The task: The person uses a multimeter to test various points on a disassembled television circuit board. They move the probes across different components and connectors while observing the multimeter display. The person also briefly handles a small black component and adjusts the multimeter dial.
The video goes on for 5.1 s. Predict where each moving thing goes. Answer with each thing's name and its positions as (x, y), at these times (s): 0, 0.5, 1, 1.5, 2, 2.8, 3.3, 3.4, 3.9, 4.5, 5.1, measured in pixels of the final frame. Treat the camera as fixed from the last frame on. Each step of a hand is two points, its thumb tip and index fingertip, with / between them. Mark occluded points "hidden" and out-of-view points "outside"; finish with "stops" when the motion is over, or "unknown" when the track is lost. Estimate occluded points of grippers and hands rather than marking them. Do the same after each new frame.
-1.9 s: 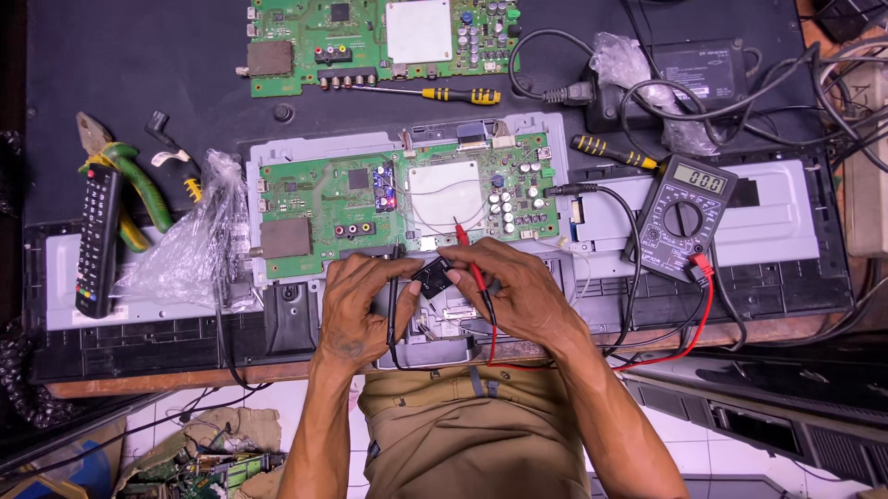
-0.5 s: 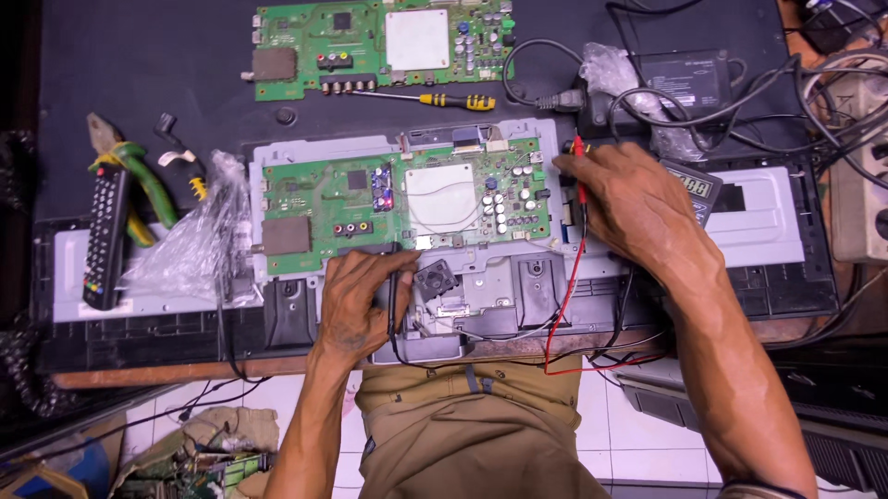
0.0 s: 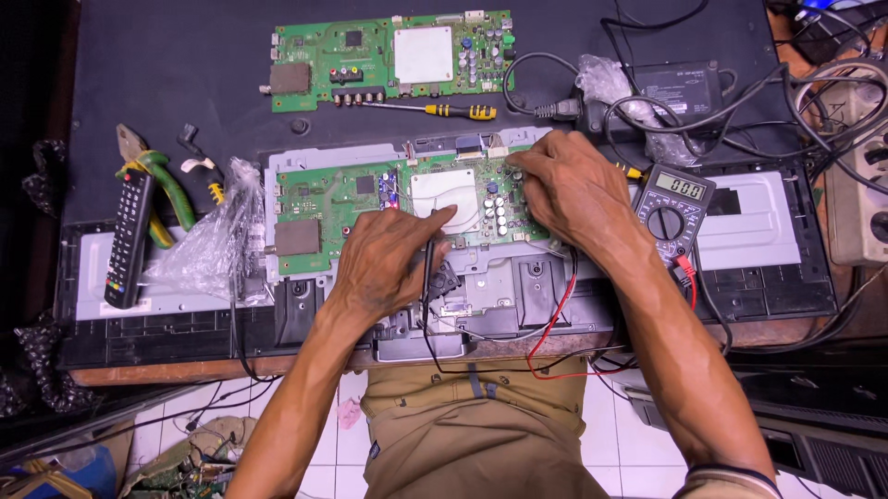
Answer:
red multimeter probe: (561, 228) (553, 287) stops
black multimeter probe: (429, 261) (473, 192) (497, 185) (527, 147) (533, 158) (532, 152) stops
left hand: (438, 244)/(451, 214) (461, 181)/(451, 180) (480, 180)/(478, 172) (463, 135)/(468, 135) (475, 143)/(477, 140) stops
right hand: (532, 177)/(514, 168) (465, 202)/(458, 155) (484, 172)/(478, 157) (519, 144)/(521, 140) (501, 151)/(510, 131) (501, 155)/(502, 150) (498, 154)/(498, 150) stops

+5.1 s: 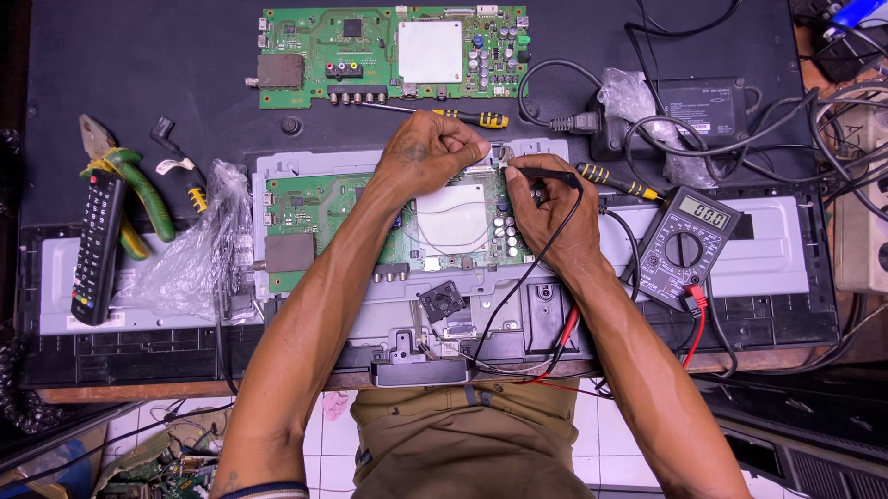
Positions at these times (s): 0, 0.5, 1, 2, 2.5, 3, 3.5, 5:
black multimeter probe: (544, 173) (546, 172) (512, 178) (510, 179) (509, 179) (541, 168) stops
right hand: (515, 167)/(510, 166) (511, 170)/(510, 168) (483, 177)/(480, 163) (475, 175)/(477, 163) (477, 175)/(477, 164) (511, 167)/(506, 158) (512, 167)/(508, 161) (519, 157)/(517, 146)

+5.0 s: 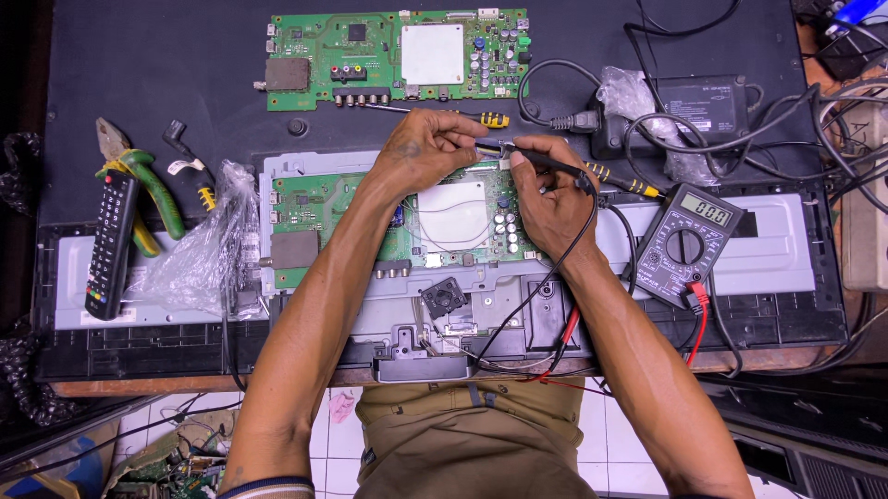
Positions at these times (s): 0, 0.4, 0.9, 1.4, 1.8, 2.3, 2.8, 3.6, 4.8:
black multimeter probe: (545, 161) (551, 159) (546, 161) (547, 163) (551, 162) (559, 155) (547, 136) (540, 135) (538, 135)
left hand: (475, 159)/(483, 133) (471, 137)/(472, 141) (470, 135)/(469, 146) stops
right hand: (519, 154)/(517, 144) (520, 151)/(518, 139) (514, 153)/(515, 144) (511, 157)/(515, 148) (520, 154)/(524, 137) (527, 144)/(533, 128) (508, 127)/(512, 118) stops

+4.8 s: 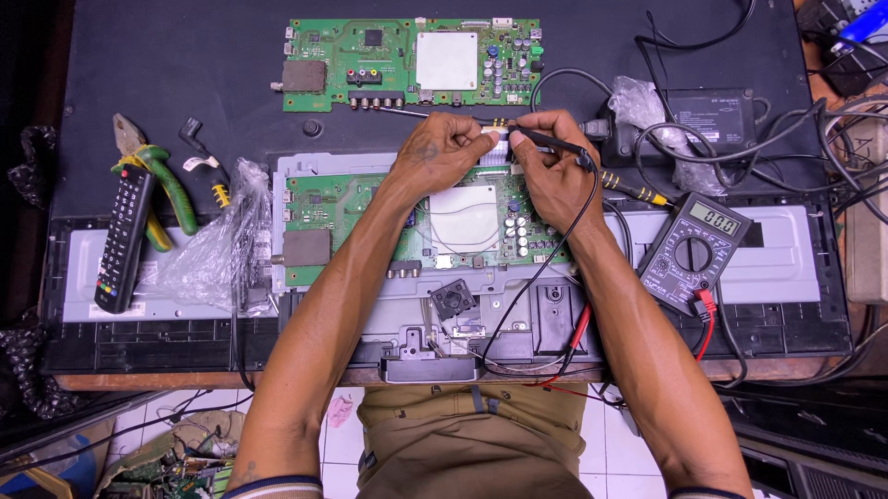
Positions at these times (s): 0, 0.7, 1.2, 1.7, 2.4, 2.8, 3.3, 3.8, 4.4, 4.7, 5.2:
black multimeter probe: (551, 141) (560, 138) (556, 153) (546, 172) (540, 165) stops
left hand: (487, 141)/(480, 157) (491, 140)/(486, 149) (481, 147)/(494, 145) (487, 155)/(492, 141) (482, 153)/(489, 139) (479, 153)/(485, 142) (477, 149)/(482, 138) (483, 156)/(488, 142) stops
right hand: (519, 133)/(523, 123) (530, 125)/(531, 113) (515, 137)/(511, 125) (509, 152)/(504, 143) (505, 148)/(500, 139) (502, 146)/(500, 140) (506, 153)/(508, 144) stops

